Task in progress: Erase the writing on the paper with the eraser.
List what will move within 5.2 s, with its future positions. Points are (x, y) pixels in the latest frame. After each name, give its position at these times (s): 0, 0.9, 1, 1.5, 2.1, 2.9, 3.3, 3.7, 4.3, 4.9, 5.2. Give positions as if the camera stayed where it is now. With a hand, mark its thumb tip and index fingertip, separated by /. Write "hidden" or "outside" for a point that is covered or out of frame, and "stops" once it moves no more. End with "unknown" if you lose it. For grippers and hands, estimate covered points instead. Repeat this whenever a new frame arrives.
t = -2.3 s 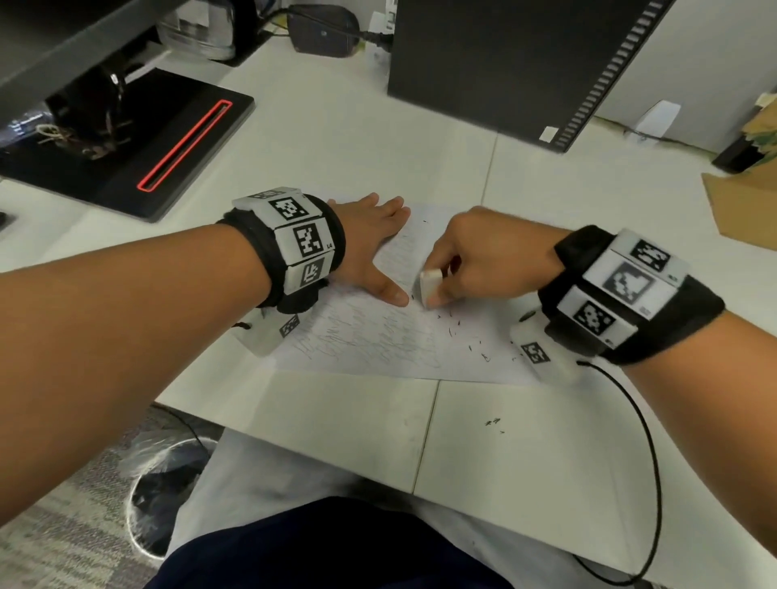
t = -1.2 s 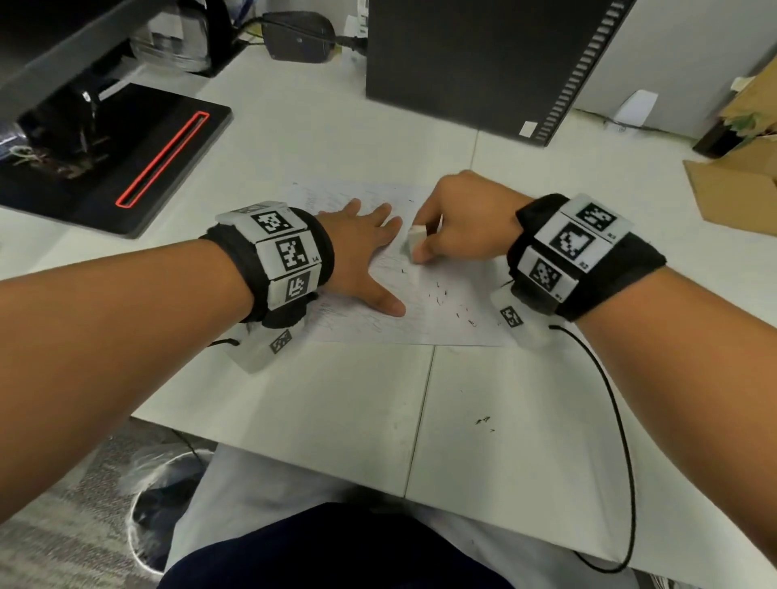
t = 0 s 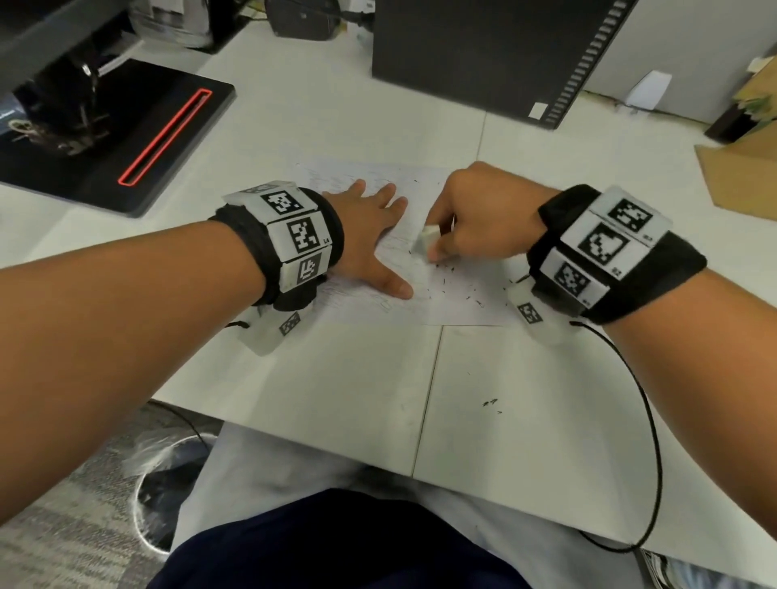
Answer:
small white eraser: (429, 240) (420, 249) (418, 224) (425, 236) (434, 302) (404, 179) (407, 204) (414, 224) (413, 228) (411, 229) (401, 191)
left hand: (412, 296)/(401, 196) (411, 296)/(405, 196) (412, 297)/(407, 197) (413, 297)/(404, 197) (415, 284)/(410, 205) (398, 287)/(387, 192) stops
right hand: (422, 254)/(432, 252) (413, 261)/(422, 260) (411, 237)/(421, 236) (414, 249)/(422, 247) (427, 314)/(421, 315) (400, 183)/(416, 193) (404, 211)/(407, 211) (405, 228)/(404, 229) (407, 234)/(409, 238) (410, 240)/(410, 244) (397, 198)/(403, 201)

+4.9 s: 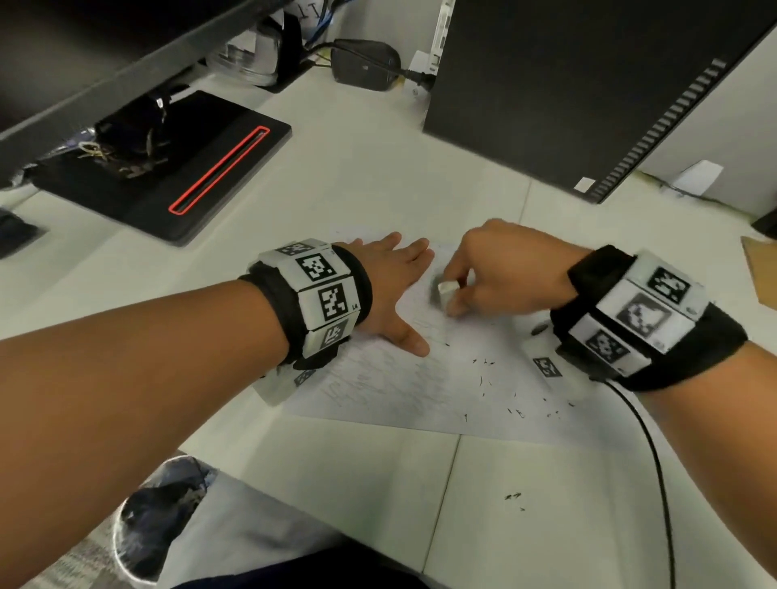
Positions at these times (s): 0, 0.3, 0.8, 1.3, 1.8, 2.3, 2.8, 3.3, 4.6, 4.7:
small white eraser: (448, 294) (441, 251) (444, 245) (448, 316) (452, 344) (452, 339) (443, 250) (452, 285) (458, 385) (453, 342)
right hand: (446, 305)/(445, 308) (437, 258)/(442, 261) (437, 257)/(441, 262) (444, 329)/(444, 333) (446, 348)/(457, 356) (444, 346)/(454, 352) (438, 258)/(447, 262) (443, 299)/(454, 296) (450, 396)/(440, 390) (444, 354)/(448, 353)

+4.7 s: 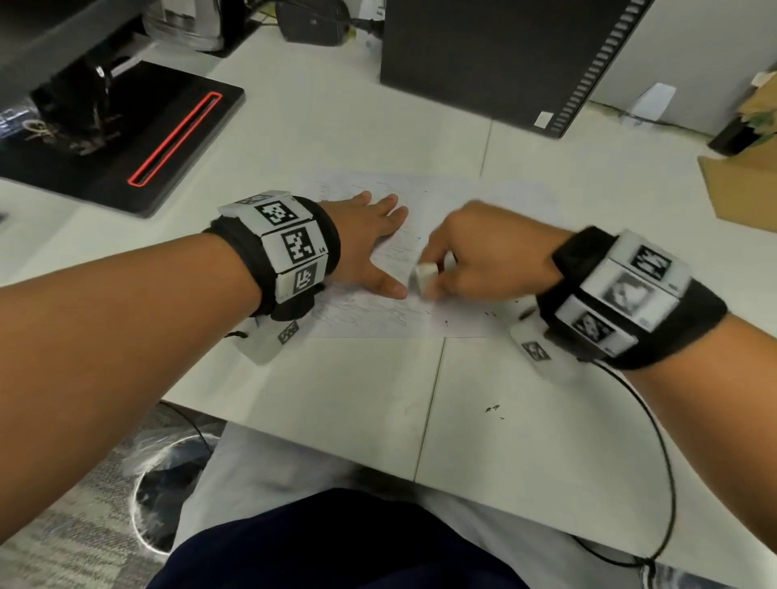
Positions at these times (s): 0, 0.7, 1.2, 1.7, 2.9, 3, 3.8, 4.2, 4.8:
small white eraser: (425, 278) (427, 274) (418, 261) (421, 244) (404, 189) (407, 203) (409, 201) (411, 253) (414, 284)
right hand: (417, 290)/(422, 290) (417, 281)/(431, 280) (410, 269)/(422, 270) (413, 256)/(428, 255) (398, 197)/(406, 198) (400, 210)/(404, 210) (401, 211)/(405, 212) (406, 260)/(407, 262) (409, 292)/(403, 296)

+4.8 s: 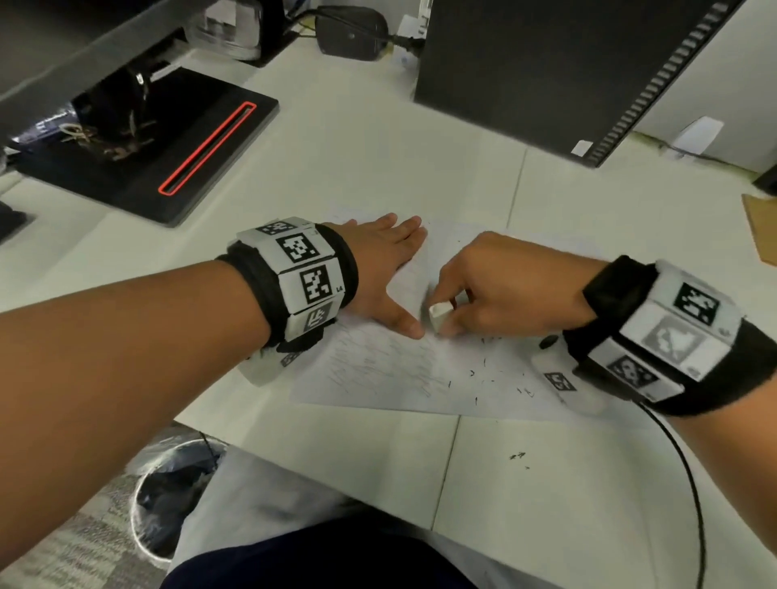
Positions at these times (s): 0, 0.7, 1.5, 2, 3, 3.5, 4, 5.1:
small white eraser: (441, 316) (451, 249) (452, 254) (445, 309) (457, 371) (465, 248) (436, 223) (438, 225)
left hand: (423, 333)/(422, 227) (427, 335)/(421, 227) (421, 359)/(424, 250) (425, 355)/(427, 243) (427, 357)/(429, 244) (425, 313)/(433, 242) (413, 328)/(415, 226) (414, 329)/(414, 224)
right hand: (436, 325)/(428, 327) (442, 261)/(450, 265) (447, 264)/(451, 265) (434, 320)/(434, 318) (450, 376)/(444, 377) (457, 258)/(455, 255) (433, 231)/(440, 235) (431, 235)/(440, 239)

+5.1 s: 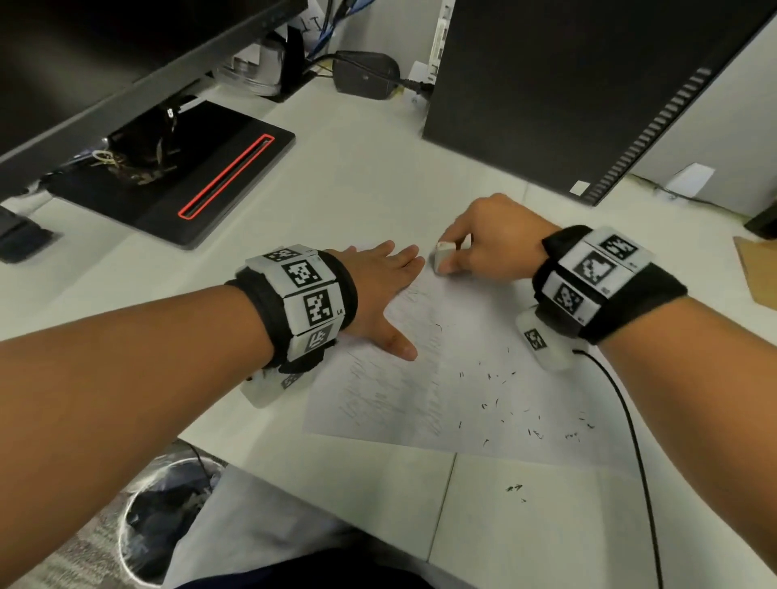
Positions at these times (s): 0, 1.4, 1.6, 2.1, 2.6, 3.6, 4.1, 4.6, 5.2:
small white eraser: (442, 256) (444, 353) (444, 327) (448, 393) (444, 417) (458, 272) (428, 267) (433, 266) (429, 301)
right hand: (435, 266)/(443, 269) (439, 355)/(440, 357) (433, 335)/(439, 341) (437, 402)/(442, 406) (434, 426)/(444, 424) (453, 280)/(457, 284) (424, 271)/(433, 274) (426, 270)/(430, 269) (425, 306)/(435, 303)

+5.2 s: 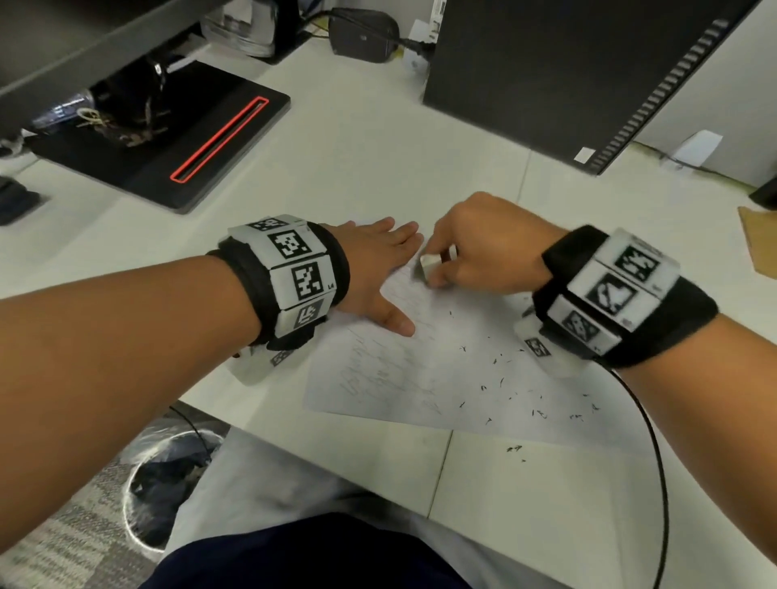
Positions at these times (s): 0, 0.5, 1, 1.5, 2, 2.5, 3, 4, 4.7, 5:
small white eraser: (430, 267) (432, 271) (428, 266) (437, 259) (439, 264) (433, 285) (442, 295) (445, 279) (449, 346) (440, 303)
left hand: (414, 331)/(423, 232) (413, 332)/(421, 232) (412, 330)/(422, 231) (414, 325)/(415, 226) (415, 320)/(416, 224) (414, 319)/(421, 224) (419, 311)/(426, 218) (418, 338)/(432, 243) stops
right hand: (425, 272)/(436, 270) (426, 276)/(437, 276) (422, 268)/(436, 269) (429, 269)/(437, 267) (433, 279)/(439, 277) (424, 297)/(437, 300) (430, 308)/(432, 310) (435, 289)/(454, 294) (442, 354)/(430, 348) (430, 315)/(435, 312)

